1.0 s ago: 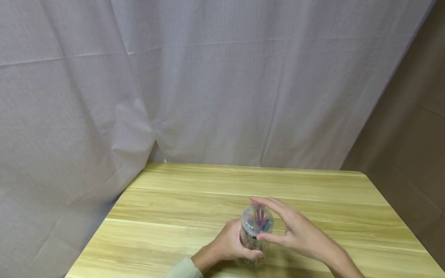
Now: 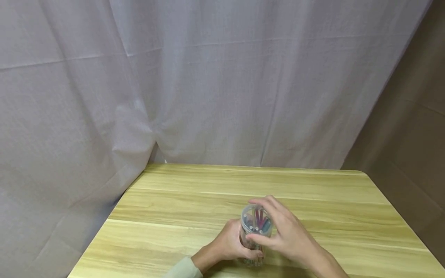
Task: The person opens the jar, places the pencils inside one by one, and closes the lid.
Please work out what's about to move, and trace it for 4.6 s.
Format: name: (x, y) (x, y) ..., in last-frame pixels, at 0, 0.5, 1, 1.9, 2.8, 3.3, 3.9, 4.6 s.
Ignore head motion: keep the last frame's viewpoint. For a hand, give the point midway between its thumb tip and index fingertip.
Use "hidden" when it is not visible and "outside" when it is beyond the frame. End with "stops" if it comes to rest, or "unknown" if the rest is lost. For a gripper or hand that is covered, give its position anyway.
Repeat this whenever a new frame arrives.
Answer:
clear round plastic lid: (257, 220) (257, 220) (256, 221) (256, 219) (252, 204) (251, 196) stops
clear plastic jar of colored pencils: (254, 241) (254, 241) (253, 241) (253, 240) (250, 224) (249, 215) stops
left hand: (270, 237) (270, 236) (270, 236) (270, 236) (266, 220) (264, 213) (264, 211) (257, 213)
right hand: (255, 218) (260, 215) (260, 216) (258, 215) (254, 203) (254, 195) (255, 193) (267, 198)

